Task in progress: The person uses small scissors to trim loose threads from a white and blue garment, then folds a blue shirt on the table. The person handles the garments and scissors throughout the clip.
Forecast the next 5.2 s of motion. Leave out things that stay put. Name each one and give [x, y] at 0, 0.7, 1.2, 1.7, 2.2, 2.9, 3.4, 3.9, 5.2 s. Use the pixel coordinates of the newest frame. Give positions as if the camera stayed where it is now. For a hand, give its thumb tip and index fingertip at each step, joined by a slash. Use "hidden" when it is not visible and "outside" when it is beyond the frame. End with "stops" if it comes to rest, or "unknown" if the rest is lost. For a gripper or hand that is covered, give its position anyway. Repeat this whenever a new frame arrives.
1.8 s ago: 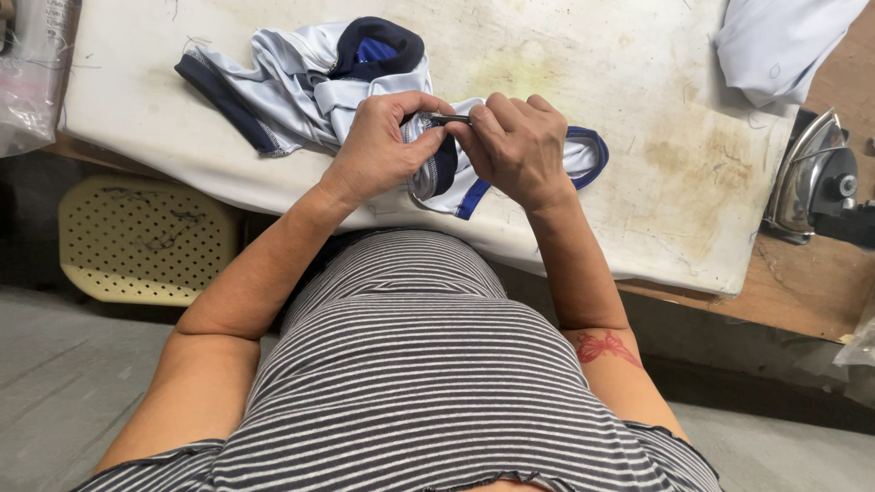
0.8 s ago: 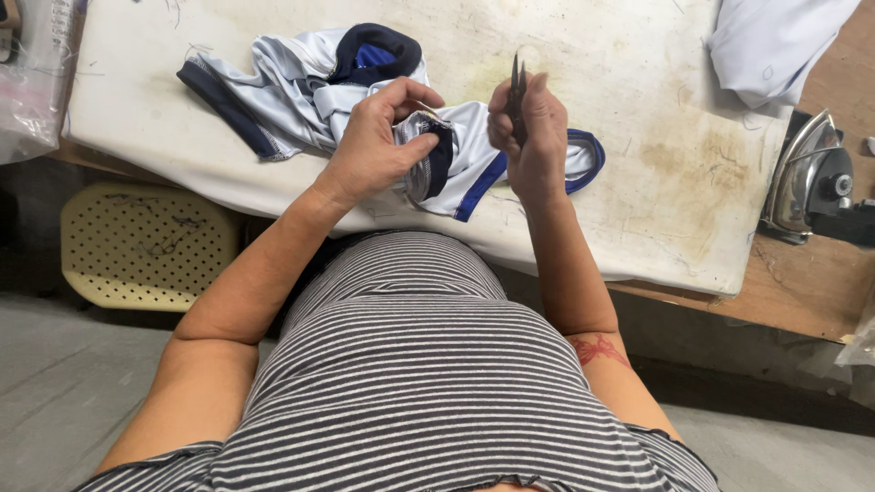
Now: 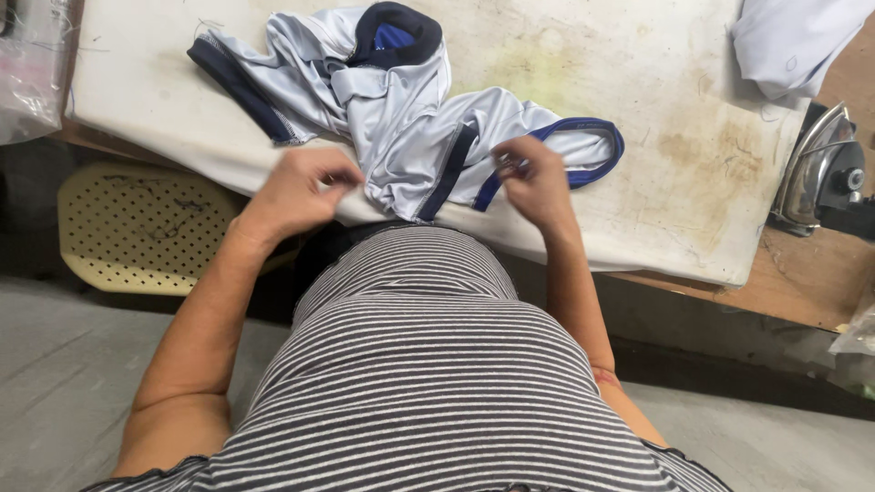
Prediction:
blue jersey shirt with white inside: [396, 116] [398, 114] [433, 97] [455, 88] [474, 79] [445, 89] [446, 88] [450, 63] [436, 60]
small thread scissors: [509, 161] [473, 166] [645, 112] [771, 22] [596, 191] [661, 41] [536, 232] [644, 148] [608, 97]
left hand: [342, 184]/[355, 174] [357, 69]/[357, 69] [228, 45]/[180, 3] unknown
right hand: [503, 166]/[495, 151] [461, 168]/[466, 154] [612, 110]/[609, 117] [760, 31]/[753, 5] [573, 200]/[584, 186] [642, 28]/[641, 30] [527, 238]/[525, 215] [622, 137]/[614, 147] [588, 94]/[615, 90]

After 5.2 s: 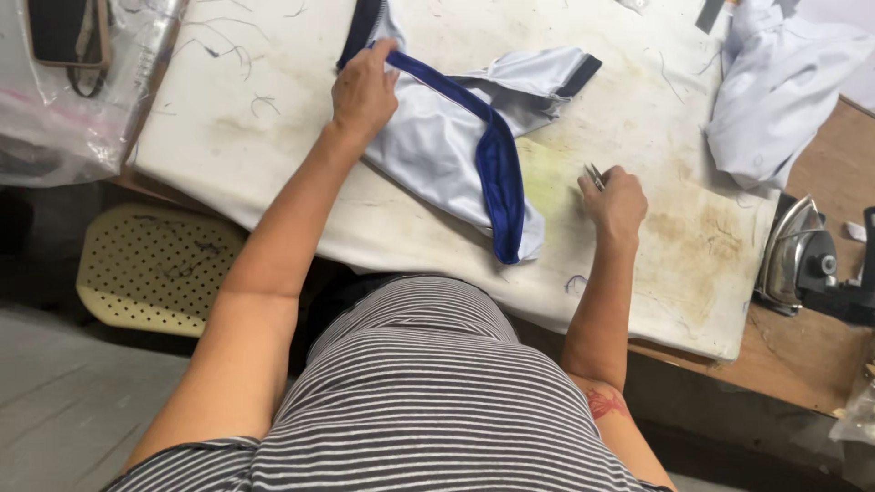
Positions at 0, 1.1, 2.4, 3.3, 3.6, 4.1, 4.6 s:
blue jersey shirt with white inside: [444, 137] [516, 177] [539, 124] [502, 23] [684, 151] [653, 64] [630, 177]
small thread scissors: [596, 178] hidden hidden [608, 199] stops
left hand: [411, 78]/[413, 53] [627, 386]/[672, 370] [517, 256]/[574, 210] outside [854, 229]/outside [713, 195]/[726, 183] [669, 187]/[688, 168]
right hand: [578, 174]/[603, 172] [490, 188]/[482, 180] [476, 174]/[457, 169] unknown

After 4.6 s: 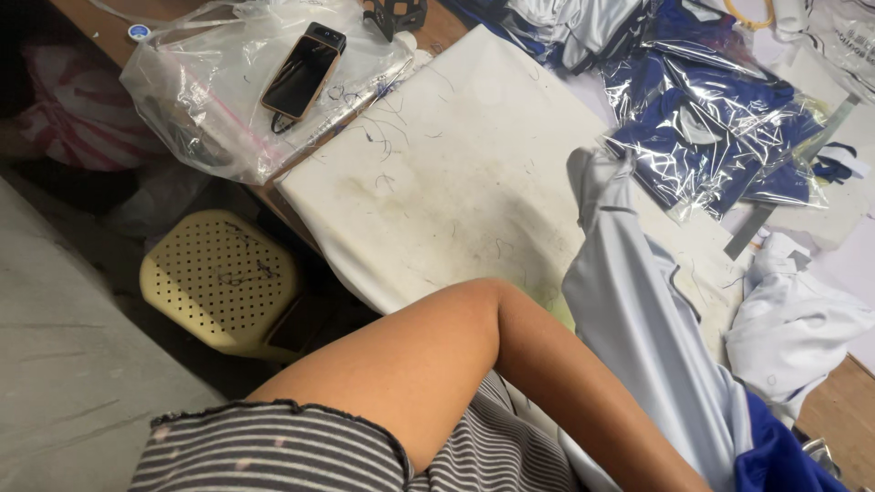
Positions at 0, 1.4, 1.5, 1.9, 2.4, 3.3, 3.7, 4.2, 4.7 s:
blue jersey shirt with white inside: [656, 348] [551, 146] [474, 109] [450, 150] [454, 157] [486, 256] [478, 268] [469, 295] [465, 299]
small thread scissors: [632, 363] [632, 363] [632, 363] [632, 363] [635, 352] [695, 341] [614, 372] [632, 341] [563, 303]
right hand: [548, 320]/[543, 308] outside [860, 342]/[872, 336] [496, 481]/[493, 468] [612, 370]/[643, 353] [687, 343]/[686, 339] [592, 368]/[608, 371] [599, 343]/[627, 338] [550, 307]/[558, 291]

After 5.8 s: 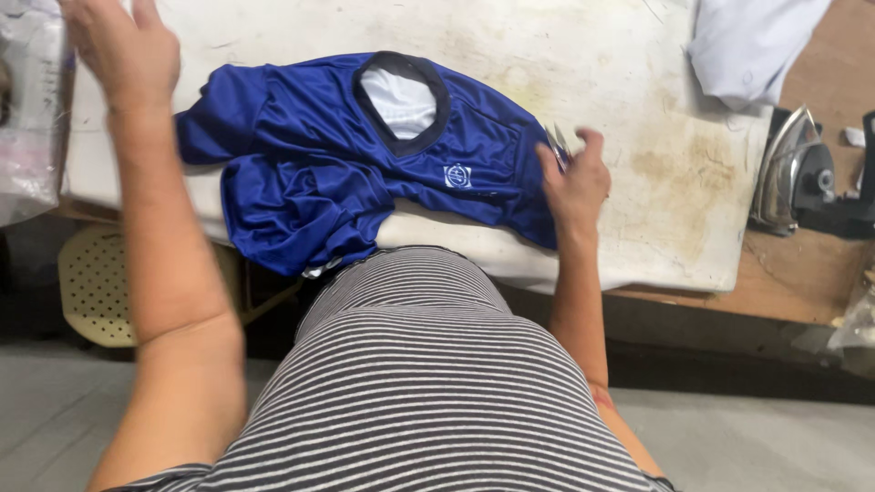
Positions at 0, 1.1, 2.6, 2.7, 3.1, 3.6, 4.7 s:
blue jersey shirt with white inside: [362, 164] [374, 154] [437, 124] [487, 98] [483, 110] [493, 105] [462, 111]
small thread scissors: [559, 148] [482, 98] [682, 68] [693, 32] [497, 139] [463, 147] [552, 169]
left hand: [165, 7]/outside [453, 105]/[467, 78] [263, 75]/[265, 46] unknown
right hand: [538, 150]/[570, 138] [482, 100]/[484, 101] [662, 68]/[665, 70] [683, 32]/[689, 30] [483, 123]/[483, 120] [454, 146]/[449, 139] [517, 160]/[522, 160]

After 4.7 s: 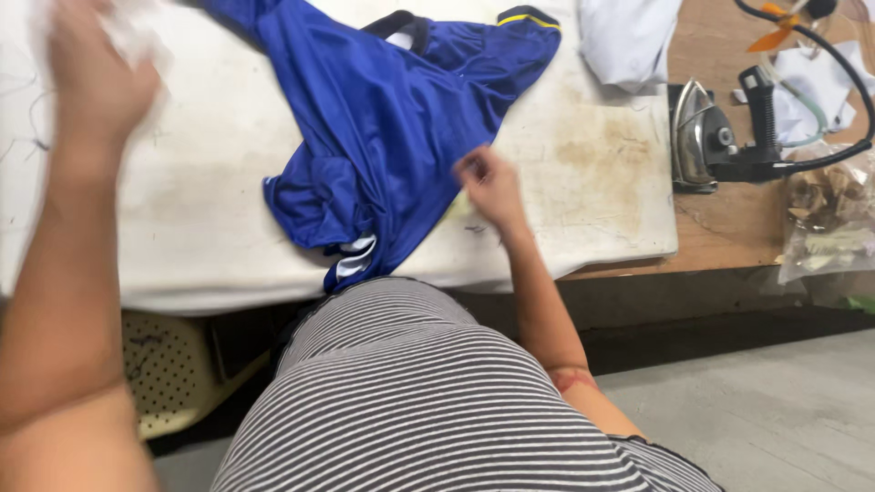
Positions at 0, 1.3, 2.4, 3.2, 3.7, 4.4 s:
blue jersey shirt with white inside: [390, 137] [376, 143] [367, 154] [359, 162] stops
small thread scissors: [479, 169] [550, 126] [424, 178] [390, 170] [373, 187] [367, 184]
left hand: [223, 127]/[216, 84] [250, 164]/[249, 164] [350, 203]/[340, 204] [351, 181]/[344, 181] stops
right hand: [450, 170]/[455, 169] [529, 130]/[526, 127] [402, 185]/[414, 175] [386, 179]/[387, 170] [374, 193]/[384, 185] [368, 190]/[376, 182]

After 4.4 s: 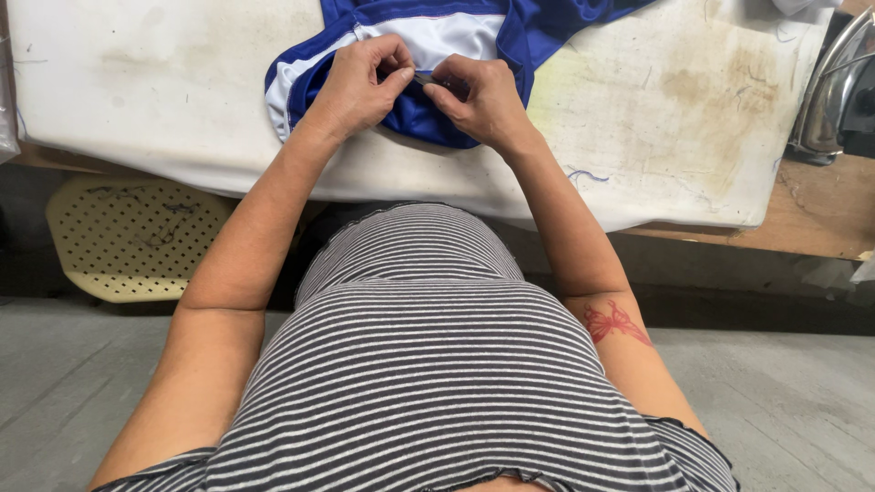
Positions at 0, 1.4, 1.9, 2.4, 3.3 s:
blue jersey shirt with white inside: [424, 48] [422, 62] [419, 58] [420, 56] [446, 47]
small thread scissors: [428, 81] [468, 59] [457, 71] [509, 30] [557, 14]
right hand: [428, 89]/[439, 80] [469, 70]/[470, 65] [455, 79]/[459, 74] [499, 45]/[504, 39] [560, 34]/[556, 14]

